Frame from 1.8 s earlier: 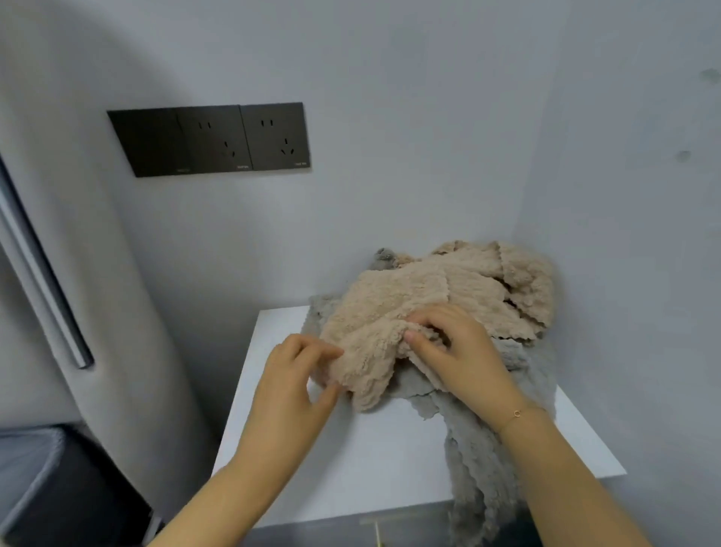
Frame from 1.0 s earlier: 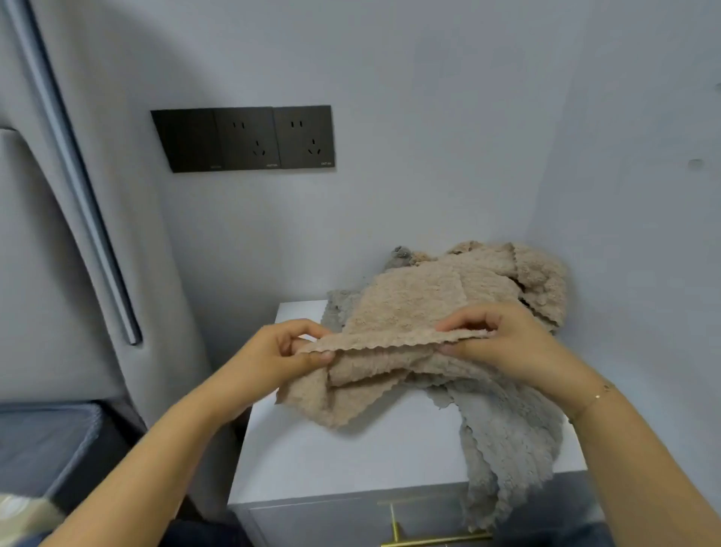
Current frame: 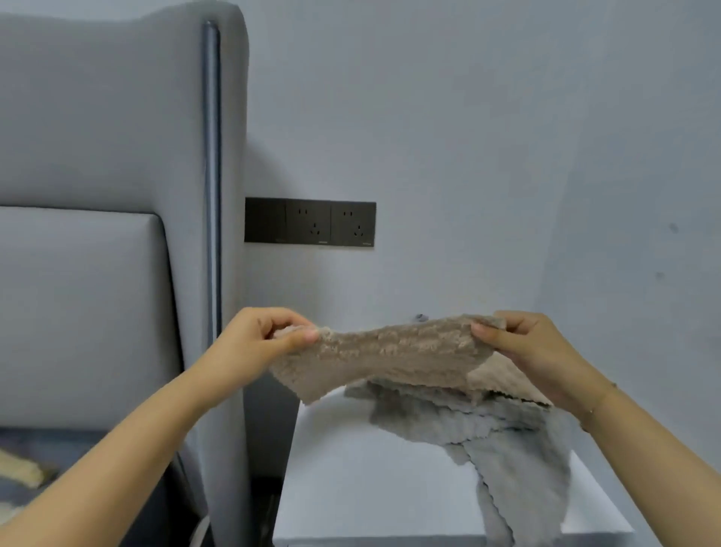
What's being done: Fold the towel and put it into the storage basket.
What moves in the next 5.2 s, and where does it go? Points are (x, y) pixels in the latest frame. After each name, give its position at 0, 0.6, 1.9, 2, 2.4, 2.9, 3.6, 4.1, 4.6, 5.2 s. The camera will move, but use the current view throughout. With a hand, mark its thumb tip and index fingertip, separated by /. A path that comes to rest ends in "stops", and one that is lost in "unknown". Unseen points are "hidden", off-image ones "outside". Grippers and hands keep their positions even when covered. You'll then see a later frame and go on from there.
beige textured towel: (389, 355) (381, 509) (378, 474) (377, 475) (400, 462) (352, 437) (334, 441) (332, 431) (336, 436) (336, 441)
left hand: (318, 333)/(323, 340) (322, 531)/(314, 545) (314, 431)/(304, 436) (310, 430)/(302, 433) (328, 456)/(324, 459) (315, 486)/(297, 491) (303, 472)/(286, 459) (329, 512)/(340, 473) outside/(337, 471) (315, 521)/(326, 490)
right hand: (473, 330)/(461, 334) (473, 527)/(478, 537) (439, 431)/(455, 434) (437, 432)/(455, 435) (454, 388)/(467, 384) (339, 357)/(342, 351) (320, 380)/(319, 373) (371, 508)/(355, 469) (366, 546)/(357, 480) (367, 525)/(357, 491)

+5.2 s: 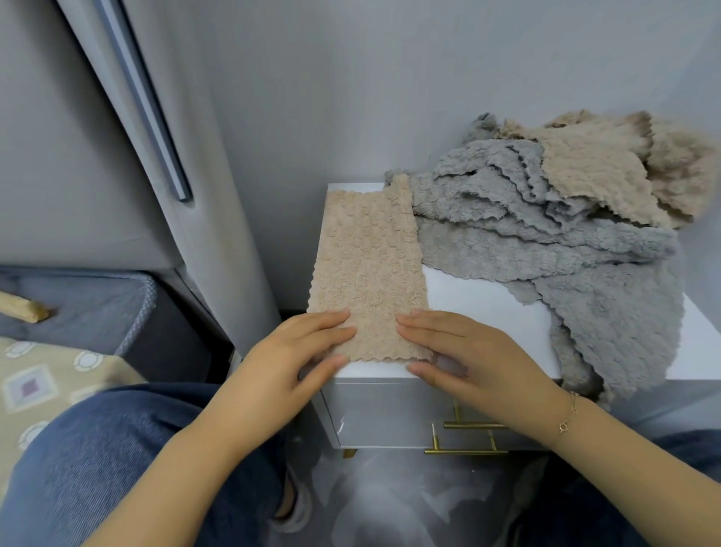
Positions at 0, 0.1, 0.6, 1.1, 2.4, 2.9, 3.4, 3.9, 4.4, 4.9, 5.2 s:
beige textured towel: (368, 274) (369, 274) (375, 289) (376, 290) (372, 285) (377, 316) (372, 299) (367, 294) (370, 296) (375, 323) (371, 312)
left hand: (347, 360)/(358, 327) (346, 358)/(356, 329) (376, 402)/(387, 335) (353, 375)/(379, 343) (352, 346)/(357, 319) (343, 383)/(357, 361) (341, 343)/(332, 357) (338, 325)/(314, 357) (340, 336)/(341, 303) (353, 378)/(346, 350) (345, 341)/(342, 348)
right hand: (410, 364)/(396, 328) (411, 361)/(398, 330) (434, 365)/(428, 354) (426, 372)/(407, 341) (415, 351)/(415, 312) (432, 375)/(421, 350) (421, 320)/(466, 344) (415, 306)/(434, 284) (410, 343)/(397, 302) (428, 358)/(423, 330) (420, 314)/(442, 326)

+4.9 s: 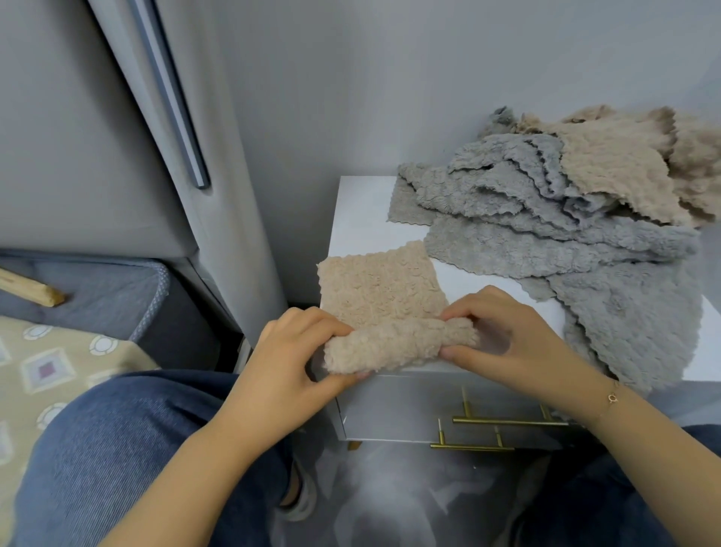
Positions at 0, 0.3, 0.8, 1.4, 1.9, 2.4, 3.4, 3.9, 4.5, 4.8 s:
beige textured towel: (389, 316) (385, 304) (378, 300) (381, 303) (384, 311) (389, 292) (441, 304) (548, 344) outside hidden
left hand: (365, 370)/(359, 342) (359, 332)/(354, 340) (341, 301)/(312, 334) (370, 355)/(359, 294) (376, 333)/(359, 315) (378, 289)/(341, 306) (420, 311)/(417, 295) (524, 288)/(521, 279) outside outside
right hand: (441, 351)/(436, 324) (435, 307)/(455, 320) (415, 276)/(433, 278) (405, 334)/(396, 286) (406, 288)/(431, 312) (418, 255)/(451, 285) (451, 302)/(428, 271) (567, 330)/(534, 334) outside unknown

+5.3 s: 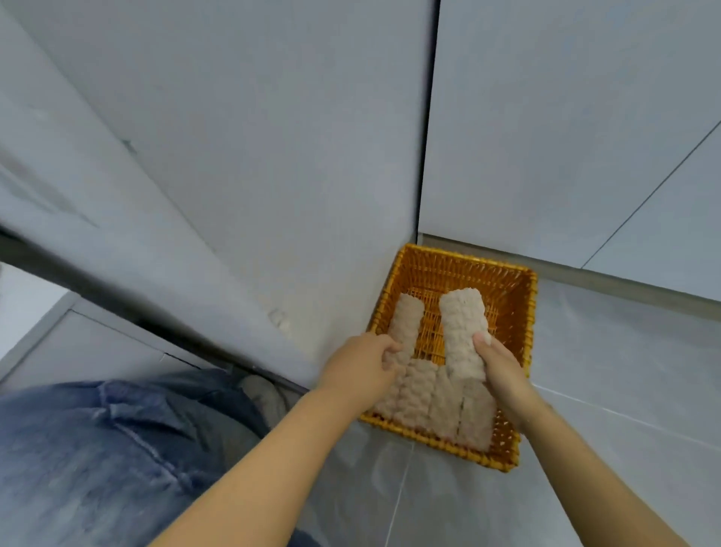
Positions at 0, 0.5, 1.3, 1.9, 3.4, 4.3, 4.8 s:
beige textured towel: (464, 333) (446, 328) (436, 329) (433, 328) hidden hidden hidden
left hand: (395, 359)/(401, 344) (388, 384)/(392, 347) (384, 386)/(388, 351) (400, 375)/(405, 358) outside outside outside
right hand: (474, 330)/(459, 327) (447, 326)/(447, 332) (429, 339)/(443, 321) (440, 348)/(450, 333) outside outside outside

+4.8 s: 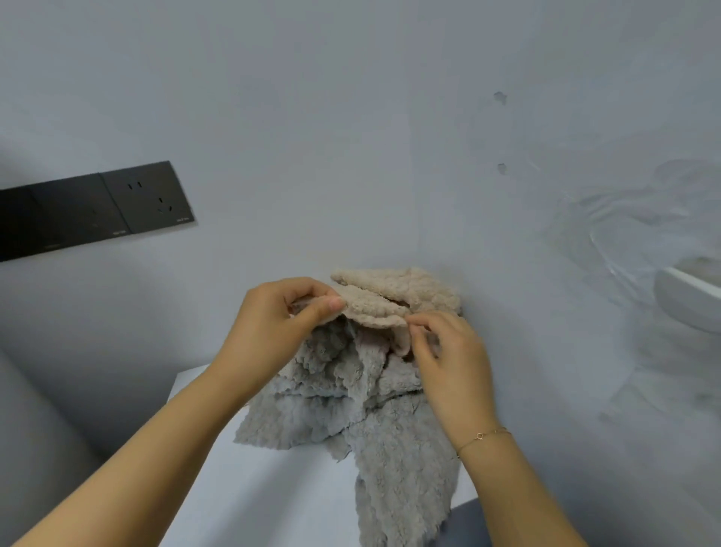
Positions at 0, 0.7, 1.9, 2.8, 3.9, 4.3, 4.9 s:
beige textured towel: (408, 289) (412, 293) (325, 355) (296, 389) (153, 202) (191, 472) outside
beige scalloped-edge towel: (370, 309) (344, 328) stops
left hand: (341, 297)/(342, 304) (305, 346)/(309, 333) (219, 373)/(230, 375) (152, 466)/(170, 426) outside outside/(3, 535) outside
right hand: (414, 326)/(404, 318) (425, 292)/(422, 271) (350, 403)/(345, 372) (310, 443)/(296, 413) (248, 66)/(246, 90) (296, 467)/(297, 480) (284, 493)/(310, 500)

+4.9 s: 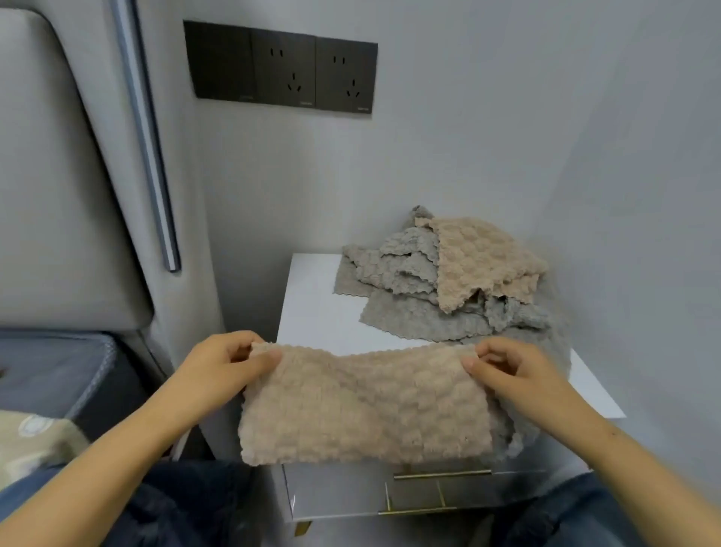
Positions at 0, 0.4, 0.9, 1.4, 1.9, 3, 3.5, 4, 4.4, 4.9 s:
beige textured towel: (370, 406) (355, 405) (350, 407) (356, 403) (351, 397) (329, 337) (319, 341) (322, 335) (318, 339) (324, 338)
left hand: (281, 350)/(277, 369) (261, 366)/(241, 384) (265, 365)/(263, 382) (268, 356)/(272, 365) (265, 354)/(268, 353) (281, 365)/(243, 391) (273, 360)/(250, 392) (286, 357)/(252, 381) (285, 367)/(271, 356) (309, 425)/(314, 402)
right hand: (460, 360)/(466, 374) (435, 341)/(437, 353) (429, 348)/(436, 353) (435, 352)/(438, 357) (436, 333)/(433, 336) (319, 233)/(317, 237) (308, 256)/(296, 255) (320, 327)/(328, 289) (344, 366)/(331, 335) (350, 428)/(336, 379)

